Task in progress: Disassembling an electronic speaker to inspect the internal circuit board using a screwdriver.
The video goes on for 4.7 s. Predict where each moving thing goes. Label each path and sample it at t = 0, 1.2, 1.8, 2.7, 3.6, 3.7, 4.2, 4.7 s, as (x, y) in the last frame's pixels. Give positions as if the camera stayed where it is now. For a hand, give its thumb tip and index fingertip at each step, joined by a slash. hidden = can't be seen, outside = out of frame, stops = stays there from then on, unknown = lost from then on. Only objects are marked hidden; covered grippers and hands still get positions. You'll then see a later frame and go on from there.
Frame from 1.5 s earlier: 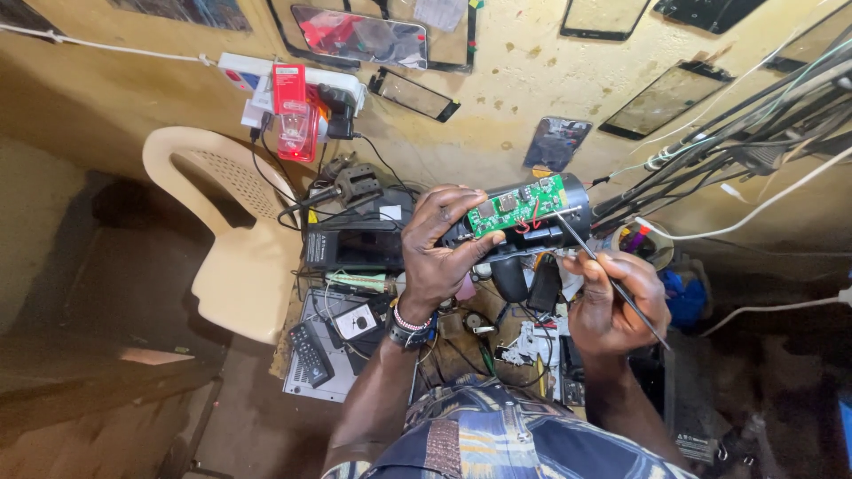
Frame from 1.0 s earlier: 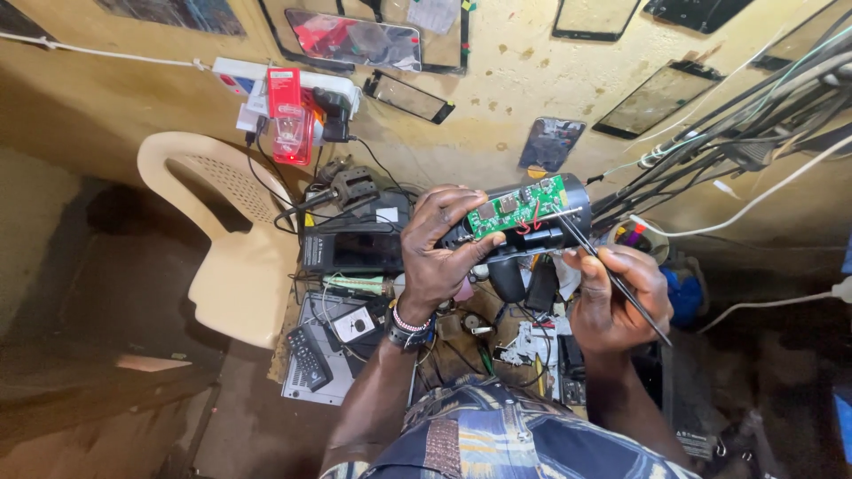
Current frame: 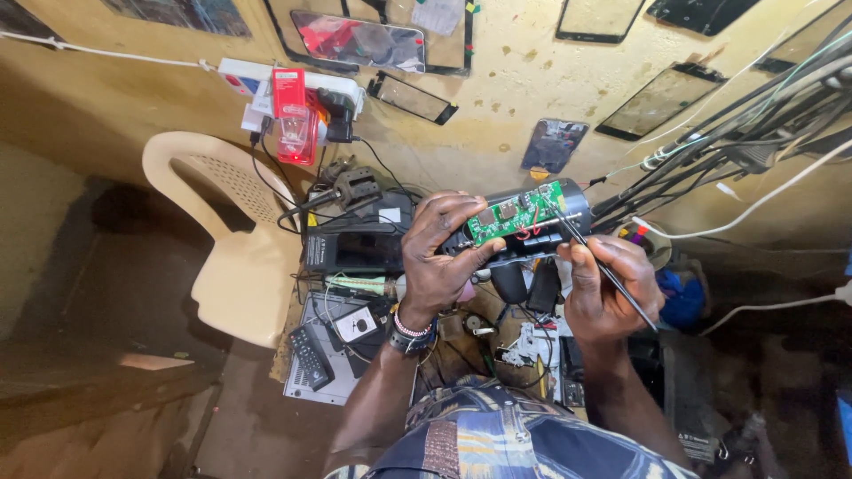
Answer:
long black tweezers: (603, 267) (617, 280) (555, 302) (550, 303) (601, 280) (601, 280) (599, 277) (598, 293)
right hand: (579, 247)/(596, 245) (597, 262)/(611, 261) (518, 283)/(534, 275) (516, 285)/(529, 278) (581, 261)/(595, 260) (580, 260)/(595, 259) (577, 258)/(591, 257) (574, 271)/(591, 272)

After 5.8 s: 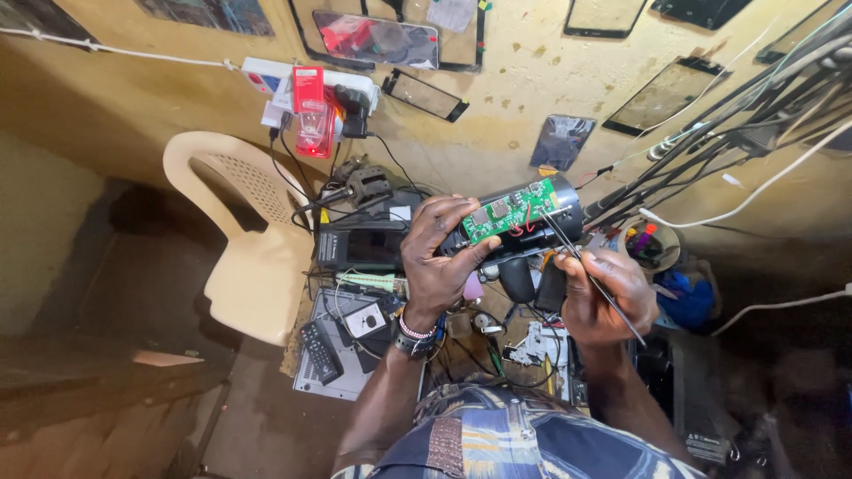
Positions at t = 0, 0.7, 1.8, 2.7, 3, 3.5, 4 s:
black cylindrical speaker with green circuit board: (516, 220) (508, 233) (494, 310) (435, 420) (449, 446) outside outside
long black tweezers: (594, 279) (585, 289) (577, 369) (532, 459) outside outside outside
left hand: (502, 238)/(475, 203) (491, 246)/(465, 214) (479, 323)/(446, 294) (420, 436)/(376, 411) (431, 464)/(386, 439) outside outside
right hand: (567, 259)/(586, 259) (559, 273)/(578, 268) (548, 352)/(569, 349) (506, 455)/(528, 432) outside/(528, 468) outside outside

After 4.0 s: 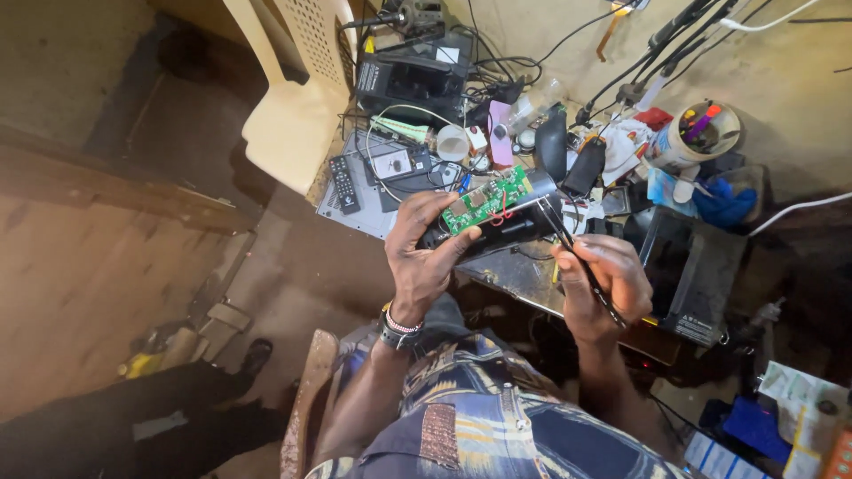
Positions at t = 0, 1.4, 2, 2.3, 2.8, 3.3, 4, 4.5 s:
black cylindrical speaker with green circuit board: (495, 216) (446, 284) (450, 263) (456, 259) (462, 254) (485, 221) stops
long black tweezers: (582, 262) (515, 293) (485, 253) (495, 248) (500, 233) (503, 241) stops
left hand: (481, 228)/(452, 196) (427, 296)/(415, 279) (434, 279)/(419, 268) (445, 271)/(430, 260) (454, 270)/(438, 259) (481, 236)/(465, 227) (461, 276)/(444, 253) (442, 305)/(454, 298)
right hand: (559, 251)/(576, 249) (508, 293)/(514, 285) (476, 266)/(476, 253) (490, 253)/(494, 243) (498, 234)/(499, 222) (508, 248)/(510, 238) (509, 266)/(509, 260) (481, 283)/(484, 276)

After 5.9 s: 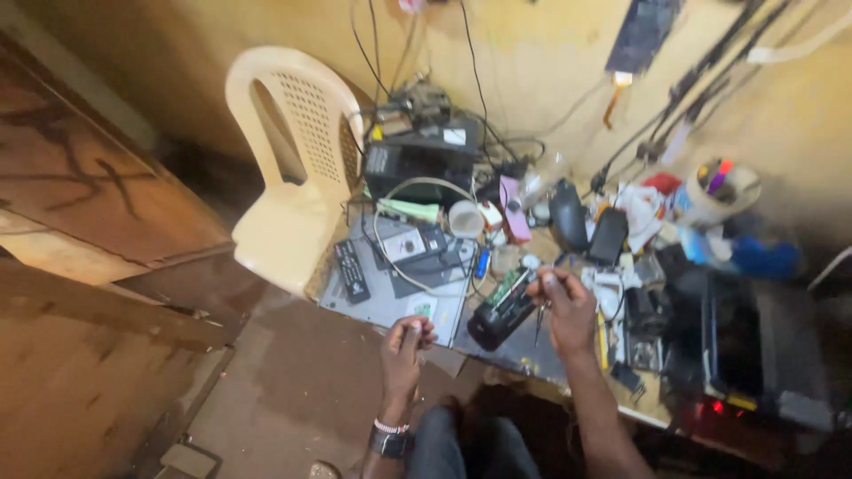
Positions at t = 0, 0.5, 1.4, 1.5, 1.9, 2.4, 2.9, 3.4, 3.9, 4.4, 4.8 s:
left hand: (416, 321)/(426, 323) (367, 280)/(383, 275) (372, 12)/(384, 18) (383, 1)/(392, 10) outside outside outside outside outside outside outside
right hand: (548, 276)/(541, 271) (579, 251)/(571, 250) outside outside outside outside outside outside outside outside outside

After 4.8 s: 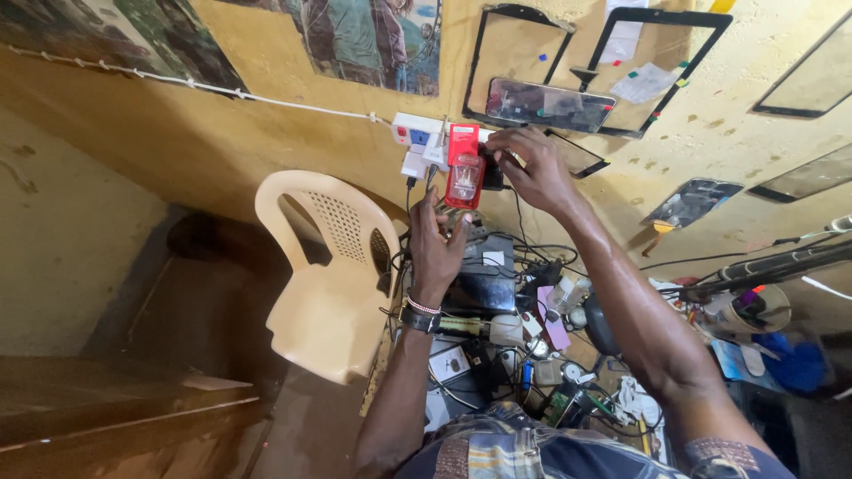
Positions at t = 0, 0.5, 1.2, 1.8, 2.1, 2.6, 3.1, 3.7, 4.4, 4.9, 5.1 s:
left hand: (466, 217)/(435, 188) (464, 223)/(434, 195) (483, 205)/(449, 172) (485, 211)/(442, 174) (473, 230)/(430, 200) (469, 256)/(464, 239) (540, 342)/(550, 317) (481, 398)/(482, 384) outside outside outside
right hand: (494, 153)/(487, 146) (506, 164)/(498, 158) (494, 153)/(485, 143) (497, 150)/(488, 138) (511, 158)/(504, 144) (536, 233)/(530, 222) (502, 343)/(509, 269) (590, 340)/(590, 326) outside outside outside

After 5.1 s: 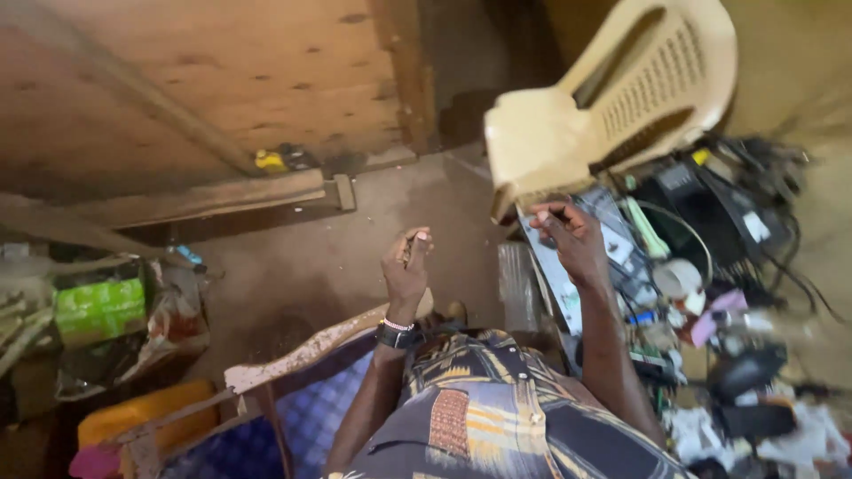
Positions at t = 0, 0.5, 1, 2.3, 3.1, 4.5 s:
left hand: (422, 233)/(428, 231) (293, 230)/(300, 224) (249, 236)/(250, 230) outside outside outside
right hand: (540, 213)/(536, 209) (374, 155)/(370, 154) (282, 140)/(278, 144) outside outside outside

